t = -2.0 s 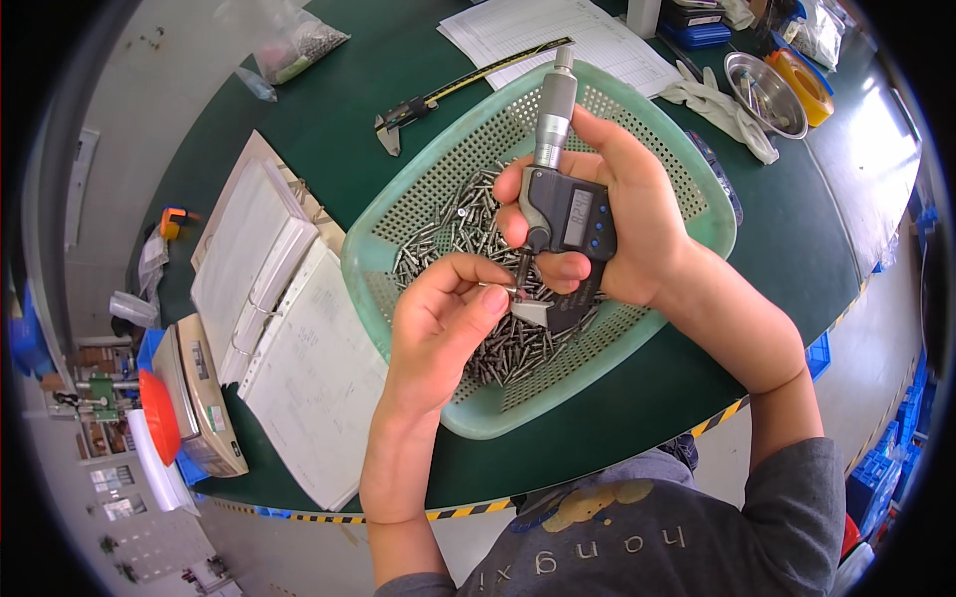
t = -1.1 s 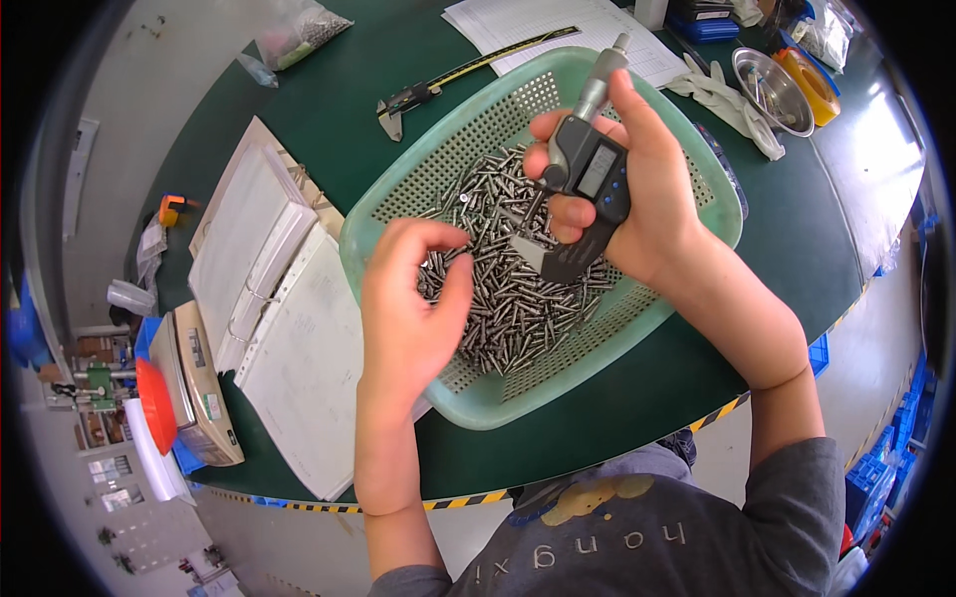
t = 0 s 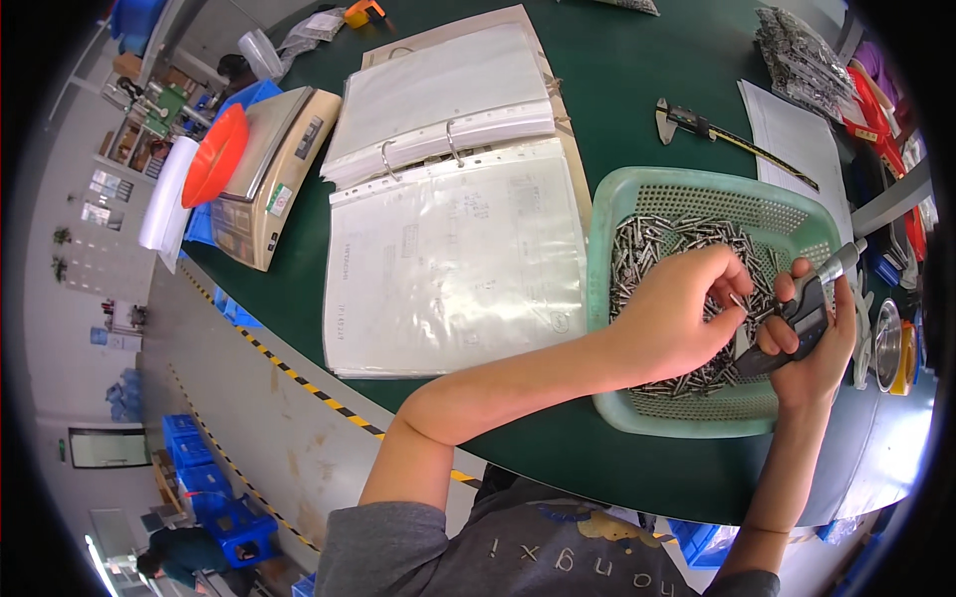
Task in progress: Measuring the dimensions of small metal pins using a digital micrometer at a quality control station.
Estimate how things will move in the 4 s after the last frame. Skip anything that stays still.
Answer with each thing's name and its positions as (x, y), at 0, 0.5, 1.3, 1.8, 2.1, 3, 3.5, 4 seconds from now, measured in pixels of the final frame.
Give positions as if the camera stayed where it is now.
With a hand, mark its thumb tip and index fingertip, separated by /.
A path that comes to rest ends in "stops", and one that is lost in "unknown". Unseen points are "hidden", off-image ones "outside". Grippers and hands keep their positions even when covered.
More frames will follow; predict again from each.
digital micrometer: (804, 304) (790, 308) (790, 307) (785, 298) (778, 299) stops
left hand: (738, 310)/(741, 298) (724, 321)/(728, 309) (746, 307)/(741, 301) (746, 302)/(731, 303) (739, 304)/(727, 307) stops
right hand: (838, 273)/(802, 263) (835, 266)/(780, 266) (833, 269)/(787, 263) (831, 268)/(781, 252) (810, 271)/(773, 253) (802, 274)/(769, 254) unknown

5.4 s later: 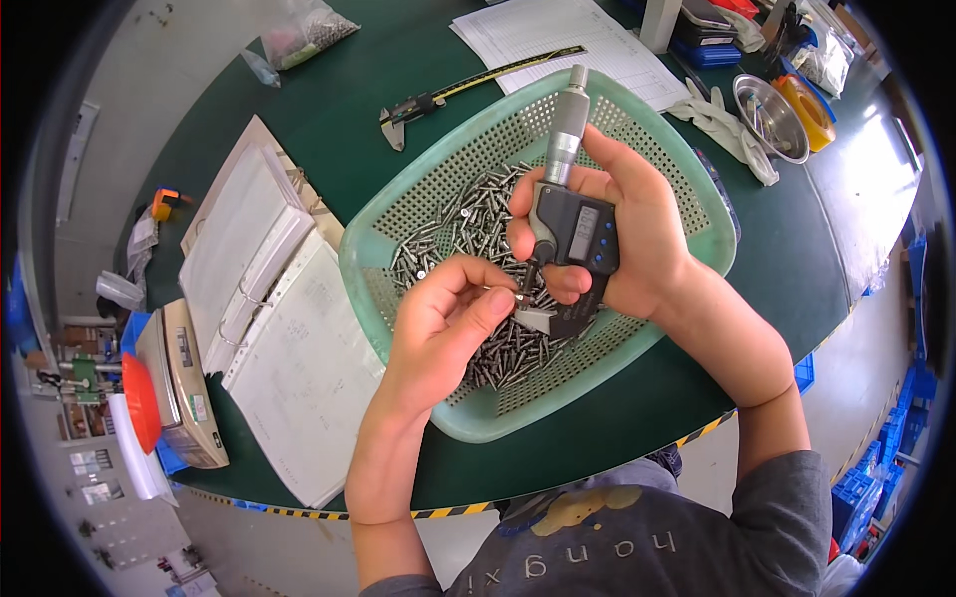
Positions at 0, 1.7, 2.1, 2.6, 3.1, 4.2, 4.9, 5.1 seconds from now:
digital micrometer: (569, 225) (565, 228) (566, 226) (567, 228) (565, 225) (589, 183) (569, 212) (563, 219)
small metal pin: hidden hidden hidden hidden hidden hidden (478, 270) (506, 294)
left hand: (509, 292)/(509, 285) (504, 294)/(505, 293) (508, 302)/(510, 291) (506, 298)/(506, 291) (506, 304)/(507, 288) (493, 296)/(488, 284) (496, 279)/(501, 255) (511, 301)/(498, 270)
right hand: (589, 127)/(527, 200) (585, 112)/(514, 210) (585, 121)/(518, 203) (579, 113)/(519, 216) (581, 120)/(517, 203) (630, 111)/(550, 144) (596, 122)/(526, 185) (585, 126)/(517, 199)

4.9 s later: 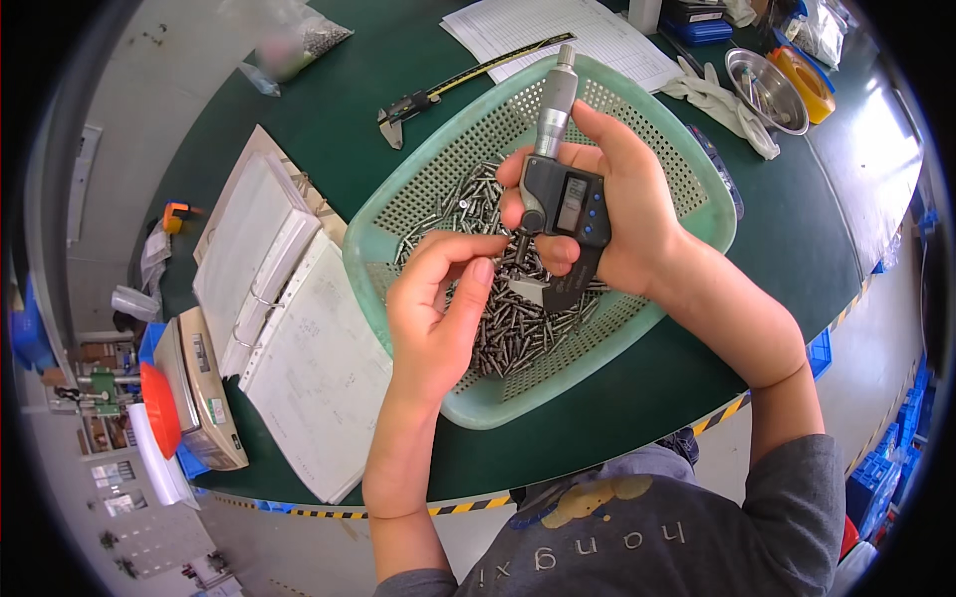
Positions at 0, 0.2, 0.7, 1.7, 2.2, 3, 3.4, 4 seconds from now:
digital micrometer: (559, 196) (553, 204) (546, 228) (546, 220) stops
small metal pin: (475, 260) (503, 281) (520, 302) (513, 291) (504, 292) stops
left hand: (492, 267)/(497, 243) (507, 288)/(493, 258) (523, 309)/(500, 282) (517, 297)/(512, 298) (511, 304)/(510, 280) (506, 296)/(503, 283) (510, 301)/(508, 283) (506, 293)/(507, 282)
right hand: (578, 105)/(514, 173) (568, 110)/(506, 187) (539, 130)/(498, 227) (541, 112)/(498, 212) (549, 110)/(497, 208) (556, 111)/(496, 202) (546, 107)/(500, 209) (558, 112)/(497, 201)

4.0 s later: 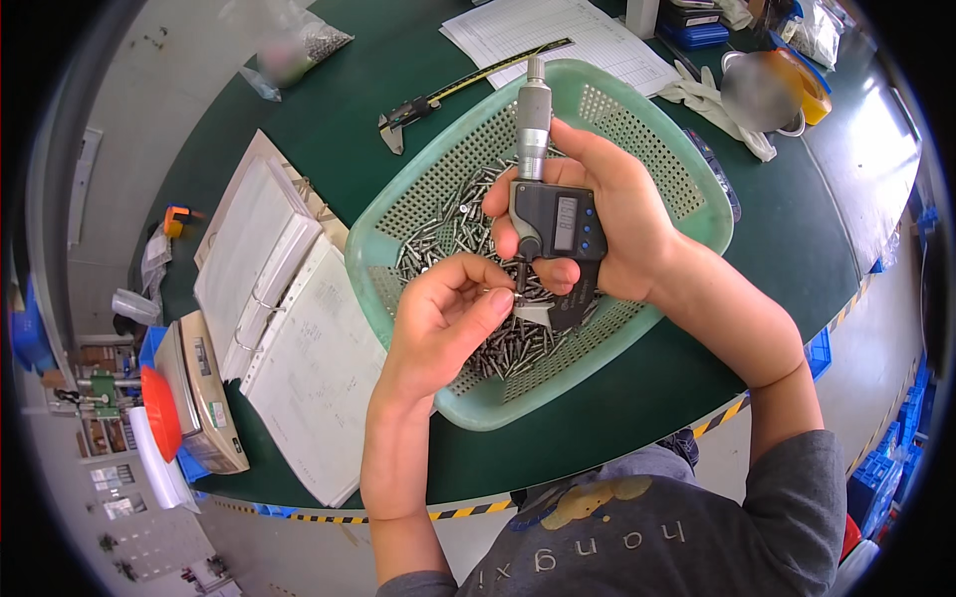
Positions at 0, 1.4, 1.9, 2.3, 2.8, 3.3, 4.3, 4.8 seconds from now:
digital micrometer: (550, 218) (570, 183) (585, 176) (581, 193) (562, 210) stops
small metal pin: hidden hidden hidden (496, 244) (510, 280) stops
left hand: (506, 296)/(508, 285) (497, 293)/(484, 279) (507, 278)/(503, 273) (502, 250)/(505, 239) (518, 287)/(510, 271) (513, 287)/(507, 268) (508, 289)/(509, 280) (510, 289)/(512, 281)
right hand: (558, 118)/(498, 206) (591, 101)/(522, 155) (604, 96)/(541, 144) (596, 100)/(527, 161) (573, 114)/(513, 194) (564, 105)/(509, 192) (568, 112)/(506, 189) (554, 103)/(507, 200)

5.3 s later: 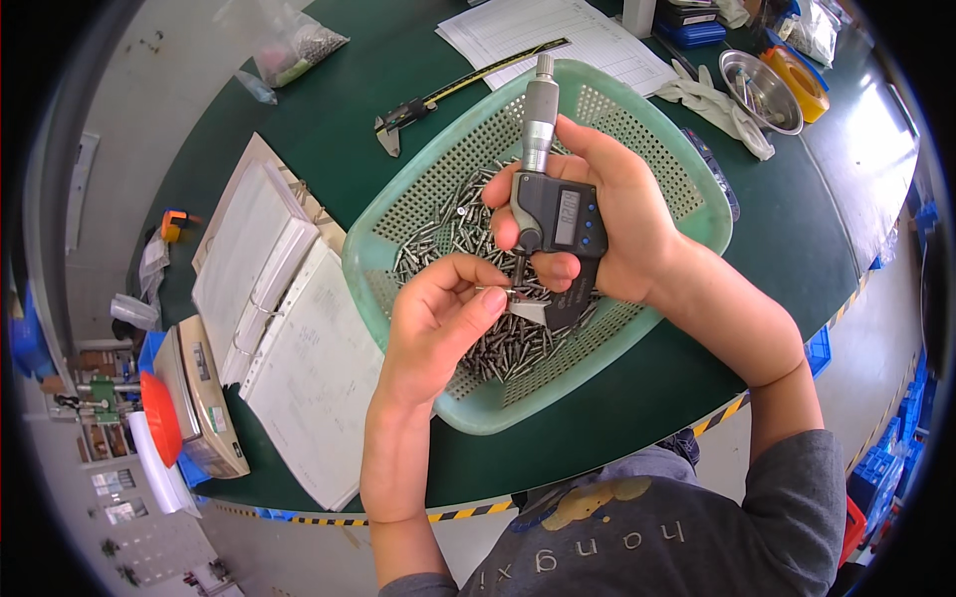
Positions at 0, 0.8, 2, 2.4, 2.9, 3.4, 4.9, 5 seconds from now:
small metal pin: (500, 290) (500, 265) hidden hidden hidden hidden hidden hidden
left hand: (499, 292)/(503, 281) (480, 267)/(477, 247) (499, 303)/(485, 283) (504, 307)/(489, 289) (498, 295)/(496, 287) (493, 292)/(495, 285) (497, 283)/(497, 261) (496, 283)/(495, 262)

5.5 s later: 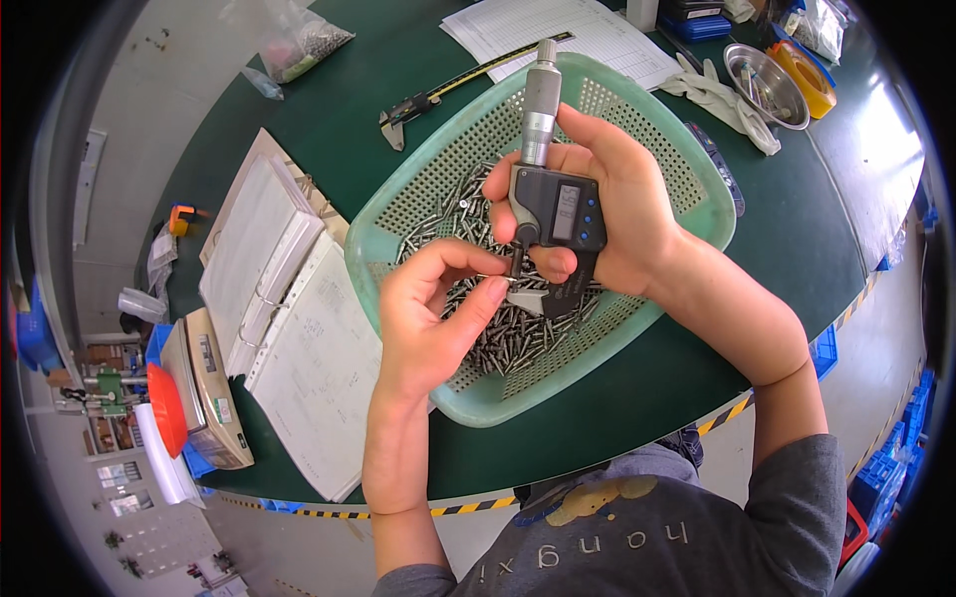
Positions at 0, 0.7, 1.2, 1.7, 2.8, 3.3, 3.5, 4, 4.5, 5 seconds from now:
small metal pin: (499, 278) (505, 287) (500, 284) (501, 256) hidden hidden hidden hidden hidden hidden
left hand: (500, 285)/(494, 265) (500, 286)/(492, 266) (503, 293)/(485, 259) (446, 261)/(444, 247) (497, 286)/(496, 273) (504, 292)/(500, 278) (504, 288)/(500, 277) (504, 292)/(499, 282) (506, 297)/(501, 282) (466, 296)/(454, 287)
right hand: (564, 107)/(498, 189) (552, 103)/(494, 200) (556, 102)/(494, 197) (580, 79)/(506, 176) (566, 102)/(501, 185) (554, 105)/(495, 198) (555, 102)/(494, 199) (558, 98)/(491, 193) (548, 96)/(499, 200) (578, 91)/(506, 168)

